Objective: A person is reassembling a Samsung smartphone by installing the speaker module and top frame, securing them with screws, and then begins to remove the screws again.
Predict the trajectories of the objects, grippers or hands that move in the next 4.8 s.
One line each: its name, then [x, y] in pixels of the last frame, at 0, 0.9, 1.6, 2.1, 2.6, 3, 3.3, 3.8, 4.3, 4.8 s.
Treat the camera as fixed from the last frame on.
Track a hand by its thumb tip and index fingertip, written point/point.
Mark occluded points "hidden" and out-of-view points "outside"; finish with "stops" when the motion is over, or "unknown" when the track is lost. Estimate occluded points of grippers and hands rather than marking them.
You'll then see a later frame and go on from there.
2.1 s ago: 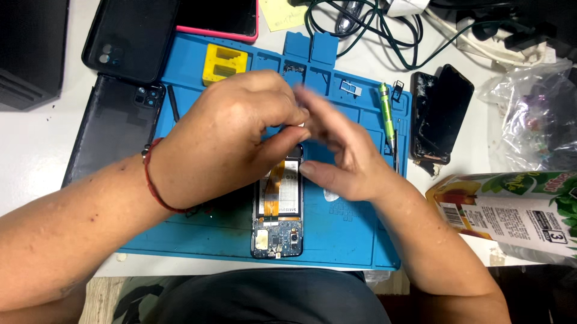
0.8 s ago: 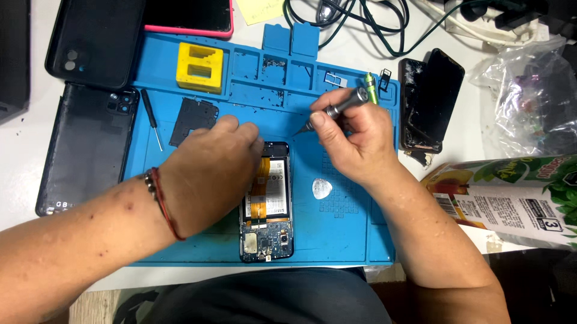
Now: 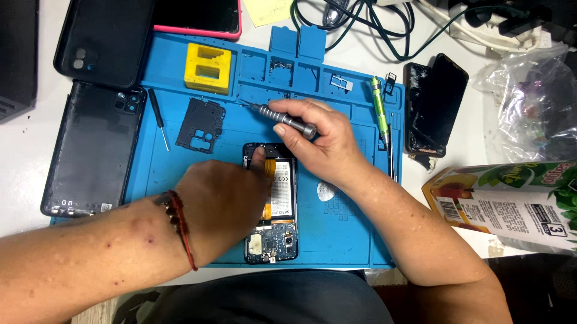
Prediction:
silver precision screwdriver: [281, 118] [330, 120] [344, 144] [343, 143] [343, 144] [348, 149] [344, 154] [347, 159] [343, 155] [338, 156]
left hand: [254, 185]/[263, 152] [270, 177]/[249, 163] [286, 144]/[283, 128] [272, 132]/[268, 130] [288, 144]/[293, 133] [288, 139]/[290, 137] [285, 142]/[285, 143] [286, 150]/[287, 145] [269, 170]/[272, 168] [271, 168]/[266, 174]
right hand: [277, 128]/[273, 105] [325, 123]/[320, 109] [348, 147]/[341, 132] [347, 147]/[341, 133] [346, 149]/[340, 132] [349, 153]/[343, 138] [343, 158]/[339, 143] [335, 163]/[335, 148] [328, 158]/[329, 149] [321, 160]/[322, 149]

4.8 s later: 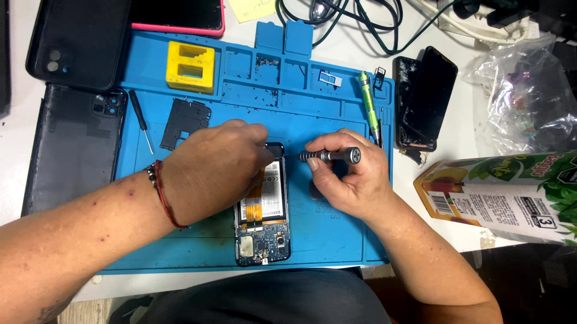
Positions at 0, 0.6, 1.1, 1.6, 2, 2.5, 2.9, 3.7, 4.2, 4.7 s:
silver precision screwdriver: [328, 156] [322, 160] [315, 153] hidden hidden hidden hidden [351, 129] [335, 133] [322, 134]
left hand: [261, 169]/[256, 175] [260, 171]/[256, 171] [315, 168]/[336, 141] [315, 162]/[340, 155] [310, 153]/[341, 156] [312, 153]/[337, 160] [316, 160]/[348, 158] [280, 169]/[273, 167] [218, 159]/[218, 161] [205, 172]/[231, 146]
right hand: [311, 159]/[311, 149] [303, 164]/[304, 151] [296, 159]/[312, 152] [303, 163]/[311, 149] [304, 163]/[301, 156] [295, 162]/[317, 153] [297, 161]/[316, 159] [334, 130]/[339, 121] [321, 137]/[319, 124] [308, 142]/[306, 123]

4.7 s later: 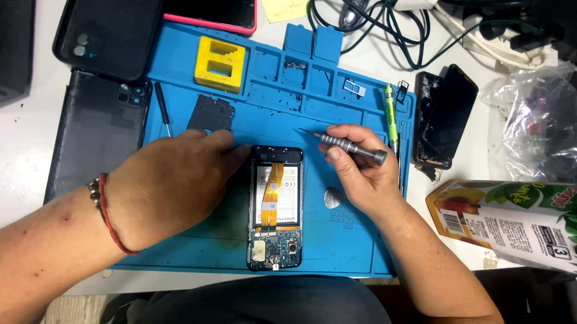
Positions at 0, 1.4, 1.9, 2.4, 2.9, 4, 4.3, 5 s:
silver precision screwdriver: [346, 145] [338, 150] [346, 146] [343, 172] [346, 168] [315, 111] [318, 113] [300, 115]
opened Samsung phone with exposed battery: [276, 208] [281, 210] [284, 223] [291, 186] [293, 184] [225, 218] stops
left hand: [223, 172]/[250, 147] [263, 174]/[274, 150] [276, 177]/[279, 160] [272, 161]/[274, 126] [263, 148]/[285, 122] [263, 262]/[278, 205] [262, 257]/[283, 210] [258, 263]/[284, 209]
right hand: [330, 151]/[331, 132] [326, 156]/[317, 138] [337, 147]/[327, 131] [312, 191]/[325, 154] [314, 186]/[327, 149] [298, 116]/[301, 95] [300, 117]/[301, 104] [279, 122]/[281, 104]

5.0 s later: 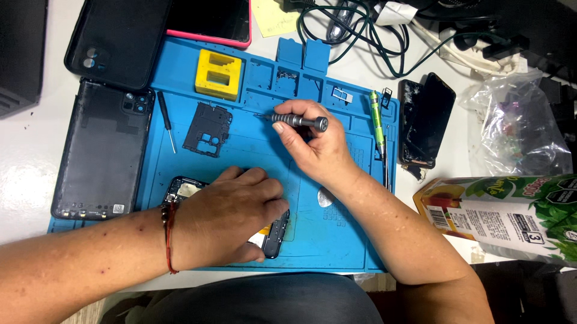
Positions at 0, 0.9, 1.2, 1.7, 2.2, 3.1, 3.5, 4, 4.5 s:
silver precision screwdriver: [296, 120] [350, 164] [348, 208] [339, 207] stops
left hand: [259, 262]/[283, 208] [260, 252]/[279, 207] [259, 253]/[274, 210] [254, 260]/[261, 215] [253, 259]/[263, 213] stops
right hand: [277, 126]/[278, 110] [334, 165]/[332, 158] [336, 212]/[336, 202] [326, 213]/[328, 201] [323, 211]/[324, 199] [322, 214]/[326, 202] stops

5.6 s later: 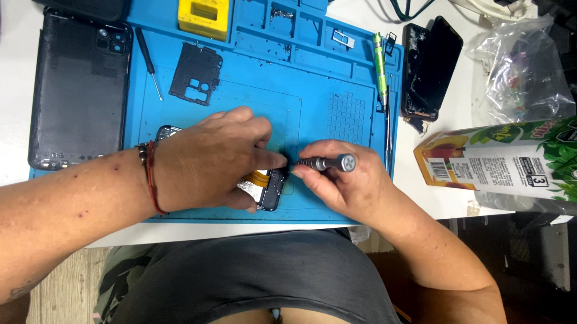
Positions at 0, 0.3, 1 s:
left hand: [253, 209]/[282, 164] [309, 188]/[328, 149] [341, 166]/[334, 173]
right hand: [298, 172]/[303, 155] [290, 166]/[298, 152] [316, 166]/[324, 174]

